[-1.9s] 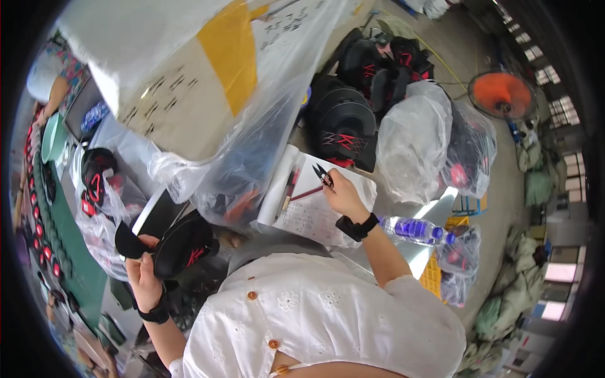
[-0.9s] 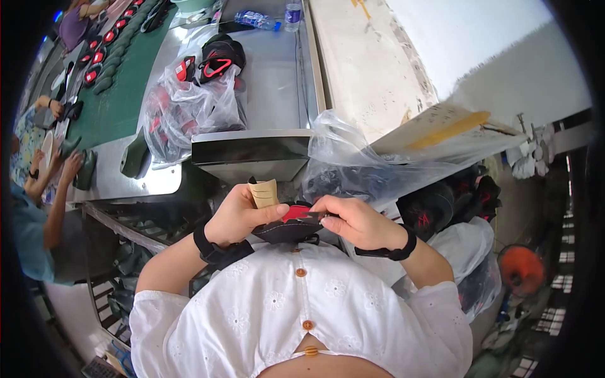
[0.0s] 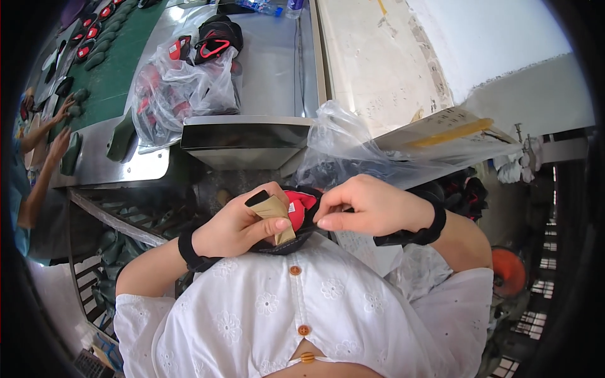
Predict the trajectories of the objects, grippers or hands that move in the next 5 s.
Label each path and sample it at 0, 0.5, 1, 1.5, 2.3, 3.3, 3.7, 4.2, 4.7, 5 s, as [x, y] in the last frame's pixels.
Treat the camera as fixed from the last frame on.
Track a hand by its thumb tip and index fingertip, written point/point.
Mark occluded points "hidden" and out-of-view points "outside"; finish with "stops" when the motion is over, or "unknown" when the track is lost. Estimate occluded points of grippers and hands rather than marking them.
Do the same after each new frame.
tan sheet with black patches: [273, 216] [276, 217] [279, 221] [282, 221] [270, 212] [215, 157] [121, 98] [129, 134] hidden hidden
black and red shoe upper: [295, 219] [277, 227] [285, 229] [294, 228] [284, 231] [373, 231] [86, 103] [103, 54] [63, 60] [71, 79]
left hand: [289, 223]/[280, 226] [291, 219]/[289, 224] [292, 219]/[295, 220] [294, 221]/[296, 222] [277, 201]/[288, 211] [241, 171]/[227, 161] [127, 94]/[134, 89] [132, 143]/[130, 139] [112, 109]/[122, 105] [85, 102]/[90, 100]
right hand: [322, 224]/[325, 221] [304, 241]/[312, 235] [311, 244]/[318, 242] [307, 249]/[315, 245] [311, 247]/[319, 248] [373, 222]/[377, 207] [218, 109]/[216, 97] [190, 56]/[192, 55] [135, 72]/[132, 67] [157, 67]/[160, 61]

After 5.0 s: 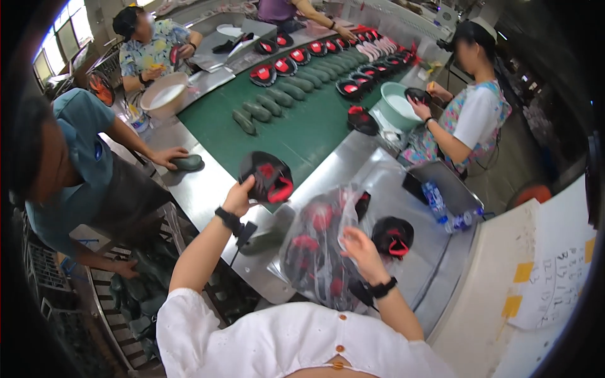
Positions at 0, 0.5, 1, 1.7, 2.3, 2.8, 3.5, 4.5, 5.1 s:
black and red shoe upper: [267, 178] [284, 101] stops
clear plastic bag: [323, 248] [330, 247] [336, 256] [329, 262] [335, 270] stops
black and red shoe upper: hidden hidden [358, 258] [344, 254] [388, 202] [390, 183] stops
black and red shoe upper: hidden hidden hidden [343, 278] [313, 249] [317, 256] [322, 253] [326, 223] [337, 181]
black and red shoe upper: hidden hidden hidden hidden hidden hidden [338, 256] [391, 256] [348, 232]
left hand: [250, 172]/[254, 169] [301, 195]/[305, 185] [282, 252]/[283, 251] [324, 280]/[324, 267] [292, 252]/[292, 257] [313, 239]/[312, 233] [321, 276]/[318, 259] [303, 229]/[309, 235] [332, 192]/[331, 187]
right hand: [347, 242]/[349, 228] [363, 253]/[361, 247] [326, 311]/[316, 297] [347, 242]/[345, 231] [401, 202]/[400, 203] [331, 247]/[324, 228] [347, 266]/[354, 234] [411, 259]/[410, 239] [368, 240]/[365, 224]

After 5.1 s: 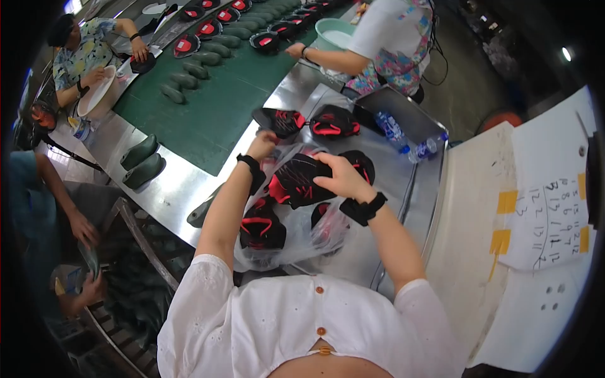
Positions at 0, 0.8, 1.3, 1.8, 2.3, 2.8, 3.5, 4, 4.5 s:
black and red shoe upper: [301, 180] [169, 70] stops
black and red shoe upper: [315, 167] [315, 167] [312, 175] [322, 155] [288, 144] [311, 150] [142, 62] [127, 88] [127, 88]
black and red shoe upper: [328, 224] [328, 224] [323, 222] [348, 221] [353, 211] [370, 174] [139, 65] [150, 63] [150, 63]
black and red shoe upper: [262, 227] [262, 227] [262, 227] [262, 227] [262, 227] [262, 227] [262, 227] [261, 237] [279, 223]
left hand: [276, 140]/[275, 135] [216, 97]/[213, 94] [302, 195]/[304, 176] [298, 173]/[296, 169] [267, 110]/[272, 113] [295, 160]/[304, 155] [143, 66]/[145, 77] [268, 225]/[276, 200] [274, 245]/[267, 216]
right hand: [319, 185]/[312, 167] [323, 214]/[322, 203] [323, 219]/[317, 209] [357, 226]/[356, 228] [376, 206]/[383, 212] [372, 194]/[373, 196] [313, 236]/[312, 226] [269, 245]/[270, 212] [276, 226]/[283, 197]

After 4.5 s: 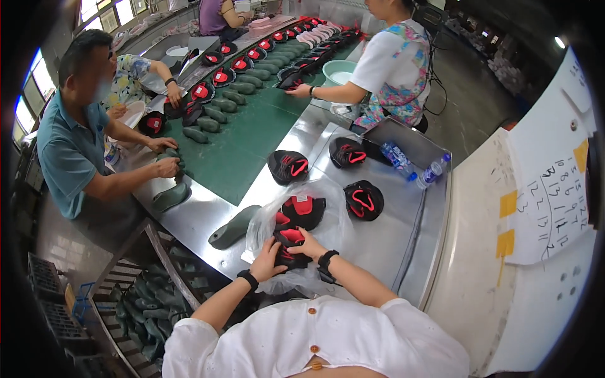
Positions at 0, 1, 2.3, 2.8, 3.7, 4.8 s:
clear plastic bag: [301, 236] [301, 236] [301, 236] [303, 245] [304, 263] [362, 269]
black and red shoe upper: [291, 248] [342, 259] [334, 180] [358, 166] stops
black and red shoe upper: hidden [294, 249] [288, 173] [292, 168] stops
black and red shoe upper: [302, 210] [302, 210] [302, 210] [297, 217] [311, 223] hidden
left hand: [286, 268]/[280, 241] [285, 226]/[299, 222] [290, 194]/[297, 182] [298, 249]/[298, 244] [290, 216]/[296, 211] [324, 297]/[359, 257]
right hand: [289, 251]/[296, 226] [349, 256]/[324, 227] [342, 192]/[341, 190] [311, 228]/[304, 222] [333, 194]/[329, 191] [356, 283]/[373, 250]

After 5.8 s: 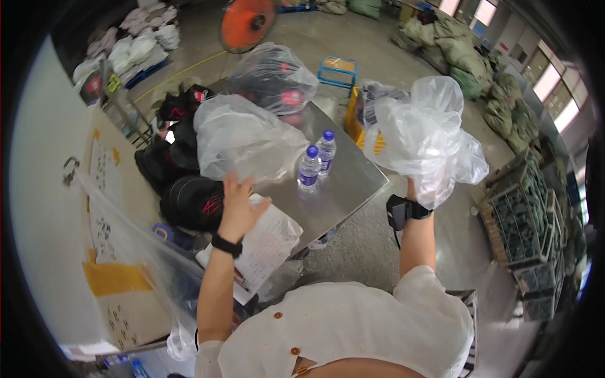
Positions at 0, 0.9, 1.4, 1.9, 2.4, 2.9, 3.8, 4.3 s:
clear plastic bag: [427, 140] [276, 143] [232, 150] hidden hidden hidden hidden hidden
whitish bag of empty plastic bags: [248, 140] [251, 87] [240, 132] [250, 136] [259, 135] [259, 135] [259, 135] hidden
left hand: [263, 203]/[251, 177] [235, 111]/[231, 79] [230, 163]/[212, 142] [236, 178]/[219, 167] [211, 210]/[206, 206] [378, 254]/[371, 251] [412, 266]/[405, 270] [391, 287]/[361, 292]
right hand: [422, 161]/[424, 144] [276, 117]/[260, 116] [233, 130]/[222, 118] [311, 129]/[302, 126] [403, 170]/[401, 162] [292, 97]/[279, 70] unknown

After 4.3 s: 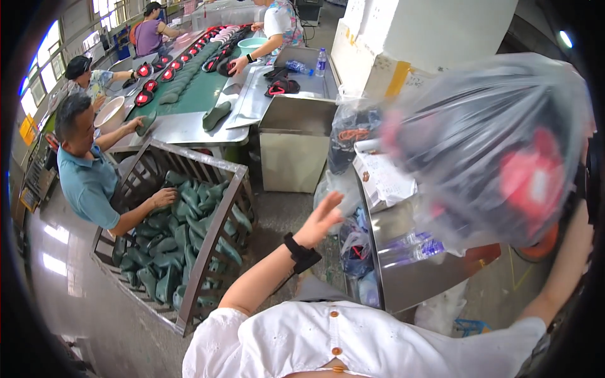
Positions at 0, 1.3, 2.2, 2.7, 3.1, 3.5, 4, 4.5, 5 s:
clear bag full of shoe uppers: hidden [246, 99] [238, 93] [239, 78] [237, 79] [239, 90] [240, 98] [239, 83] [242, 100]
left hand: [334, 214]/[337, 199] [225, 98]/[229, 95] [230, 101]/[229, 98] [230, 78]/[229, 71] [226, 95]/[220, 85] [226, 77]/[224, 75] [215, 95]/[213, 89] [237, 86]/[233, 84] [207, 126]/[205, 119]

